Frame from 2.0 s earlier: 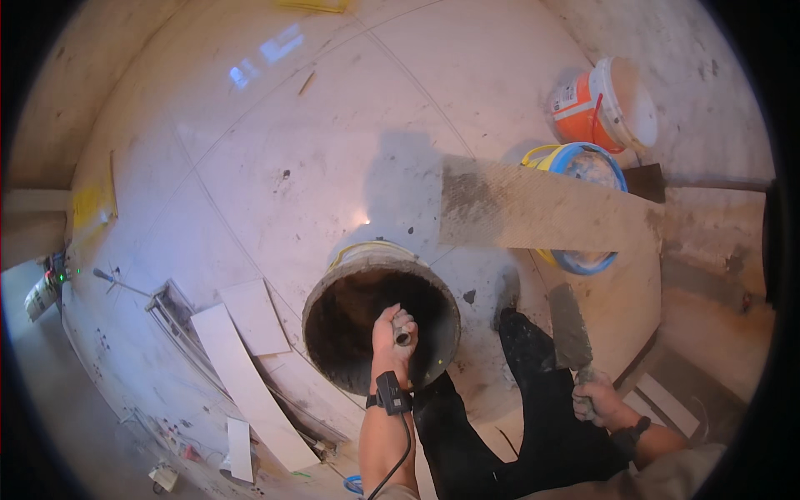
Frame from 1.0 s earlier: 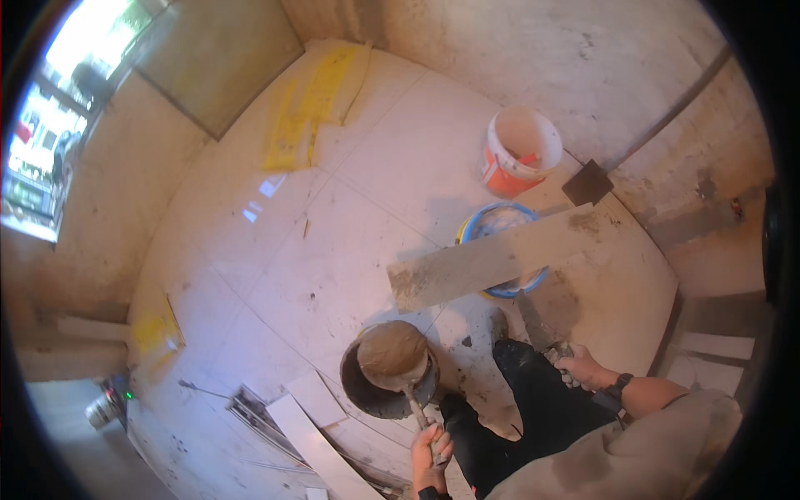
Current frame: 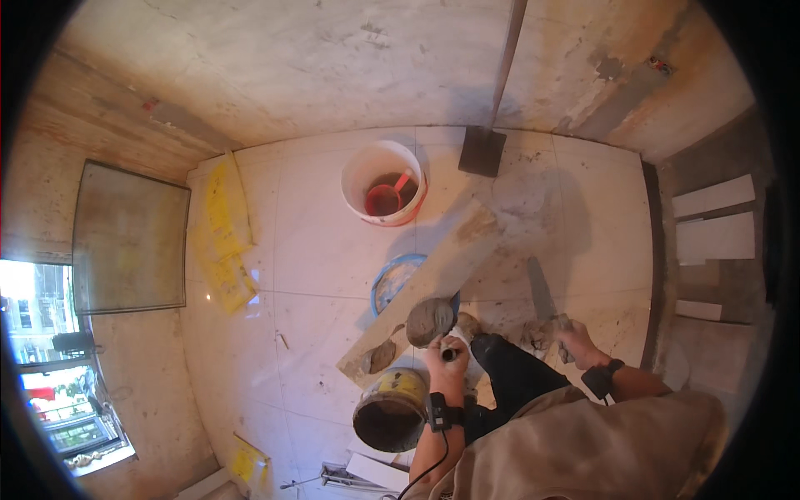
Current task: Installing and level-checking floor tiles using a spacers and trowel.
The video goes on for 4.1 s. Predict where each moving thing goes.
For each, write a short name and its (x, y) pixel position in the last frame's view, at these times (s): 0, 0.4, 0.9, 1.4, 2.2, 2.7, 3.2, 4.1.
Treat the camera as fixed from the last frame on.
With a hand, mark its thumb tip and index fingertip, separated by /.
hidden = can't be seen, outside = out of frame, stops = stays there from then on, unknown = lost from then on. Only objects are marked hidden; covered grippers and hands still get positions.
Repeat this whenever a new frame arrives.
mortar ladle: (434, 326) (457, 294) (461, 256) (459, 273) (381, 378) (368, 378) (369, 374) (360, 366)
flat-bladed trowel: (544, 297) (560, 298) (571, 322) (560, 308) (484, 362) (422, 359) (379, 328) (421, 322)
left hand: (438, 336)/(439, 342) (470, 316)/(470, 323) (470, 300)/(459, 296) (463, 324)/(456, 324) (414, 412)/(412, 411) (385, 415)/(386, 420) (379, 419)/(378, 420) (397, 417)/(396, 411)
right hand: (557, 333)/(557, 330) (565, 331)/(569, 331) (569, 358)/(572, 360) (564, 344)/(565, 343) (505, 386)/(511, 382) (463, 370)/(462, 351) (411, 312)/(400, 307) (453, 334)/(455, 322)

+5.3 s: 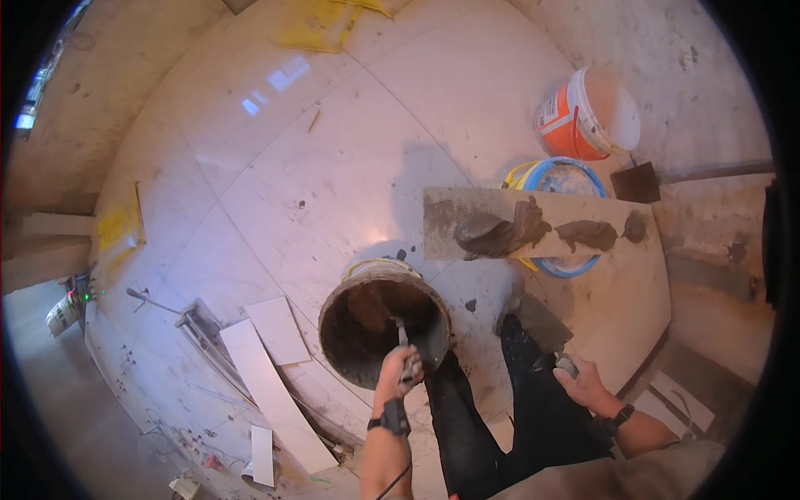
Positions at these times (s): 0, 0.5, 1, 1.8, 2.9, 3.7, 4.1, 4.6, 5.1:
mortar ladle: (391, 314) (434, 333) (567, 233) (622, 235) (394, 328) (375, 335) stops
flat-bladed trowel: (546, 330) (571, 311) (615, 316) (623, 330) (501, 261) (473, 296) (513, 266) (529, 270) (536, 250)
left hand: (415, 346)/(412, 349) (435, 440)/(435, 436) (543, 325)/(541, 323) (602, 297)/(595, 289) (388, 346)/(389, 349) (423, 402)/(425, 397) (451, 408)/(454, 412) (457, 393)/(456, 402) (458, 390)/(460, 402)
right hand: (559, 368)/(564, 355) (580, 359)/(586, 354) (613, 355)/(614, 359) (614, 362)/(611, 366) (515, 284)/(500, 294) (497, 323)/(506, 312) (526, 305)/(535, 296) (545, 303)/(550, 304) (546, 276)/(530, 291)

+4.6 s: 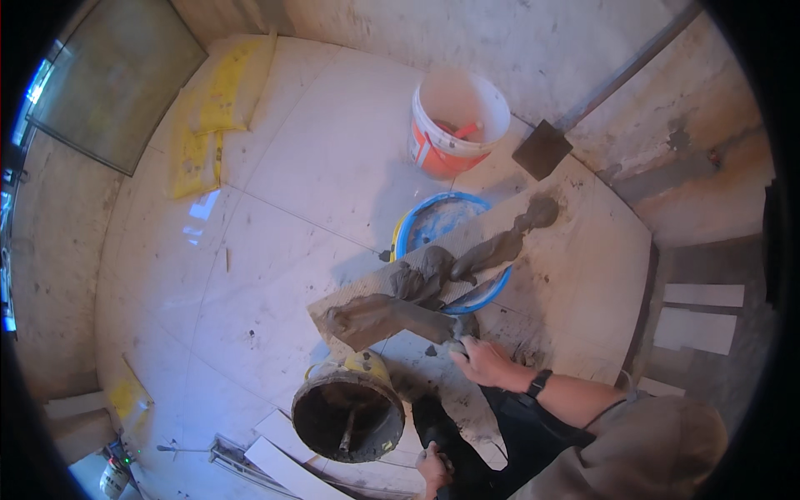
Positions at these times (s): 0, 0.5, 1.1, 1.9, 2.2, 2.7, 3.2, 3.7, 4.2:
flat-bladed trowel: (431, 326) (425, 310) (388, 316) (356, 309) (362, 330) (386, 368) (485, 266) (533, 238) (550, 232)
left hand: (435, 440)/(439, 447) (435, 437)/(441, 446) (432, 441)/(439, 451) (438, 440)/(446, 450) (440, 441)/(449, 450) (434, 445)/(442, 452) (424, 439)/(432, 446) (426, 427)/(433, 437) (424, 424)/(431, 434)
right hand: (457, 349)/(470, 342) (446, 327)/(438, 345) (417, 340)/(437, 333) (379, 306)/(400, 302) (387, 330)/(407, 336) (417, 378)/(431, 368) (509, 291)/(520, 286) (551, 262)/(559, 263) (567, 251)/(572, 258)

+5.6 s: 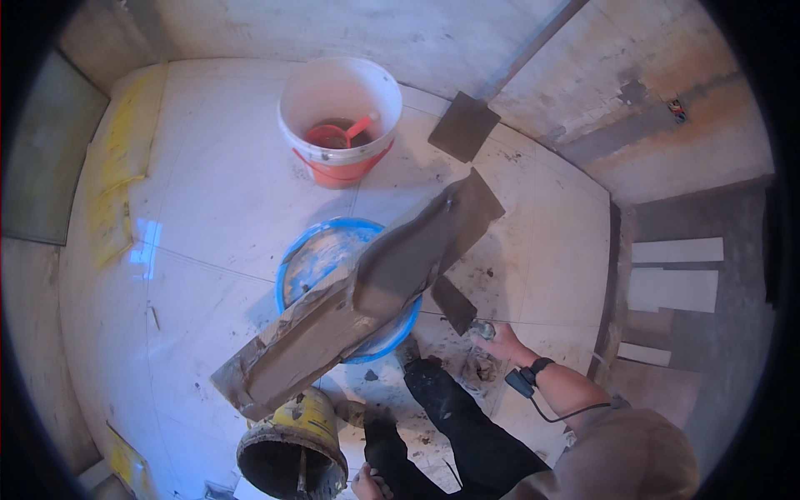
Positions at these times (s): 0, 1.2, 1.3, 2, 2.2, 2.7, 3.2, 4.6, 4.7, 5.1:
flat-bladed trowel: (456, 307) (336, 451) (339, 455) (357, 466) (357, 466) (357, 466) (357, 466) hidden hidden hidden
long narrow floor tile: (365, 297) (365, 297) (365, 297) (365, 297) (365, 297) (373, 316) (375, 323) (570, 445) (575, 451) (590, 436)
left hand: (362, 464)/(373, 470) (381, 480)/(391, 484) (380, 481)/(389, 485) (238, 440)/(244, 432) (216, 413)/(227, 404) (215, 398)/(230, 392) (209, 407)/(218, 396) unknown
right hand: (473, 332)/(478, 323) (356, 466)/(371, 456) (359, 467)/(374, 457) (426, 359)/(428, 355) (518, 212)/(519, 227) (508, 190)/(507, 201) (531, 194)/(522, 203) (636, 460)/(636, 453) (630, 475)/(630, 469) (614, 473)/(613, 468)

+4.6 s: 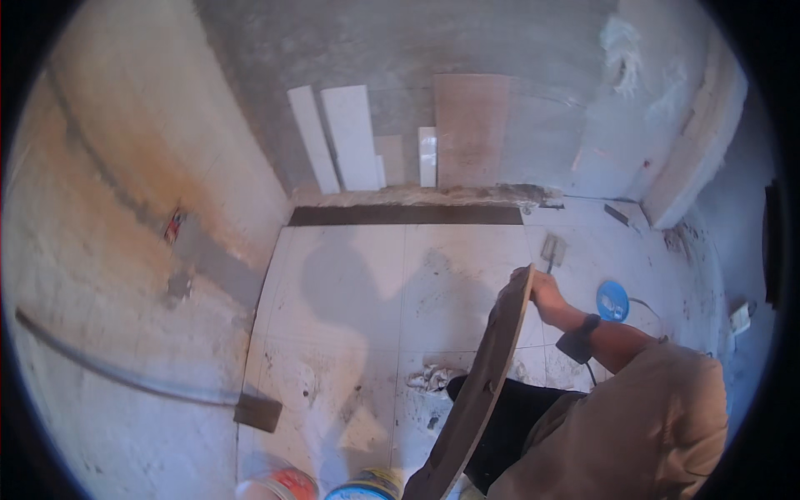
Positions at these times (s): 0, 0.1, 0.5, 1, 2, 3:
long narrow floor tile: (482, 385) (498, 364) (505, 289) (482, 209) (464, 244) (463, 241)
right hand: (523, 274)/(515, 275) (550, 257)/(541, 258) (561, 212)/(555, 214) (571, 176)/(567, 178) (520, 225)/(522, 229) (516, 223)/(519, 228)

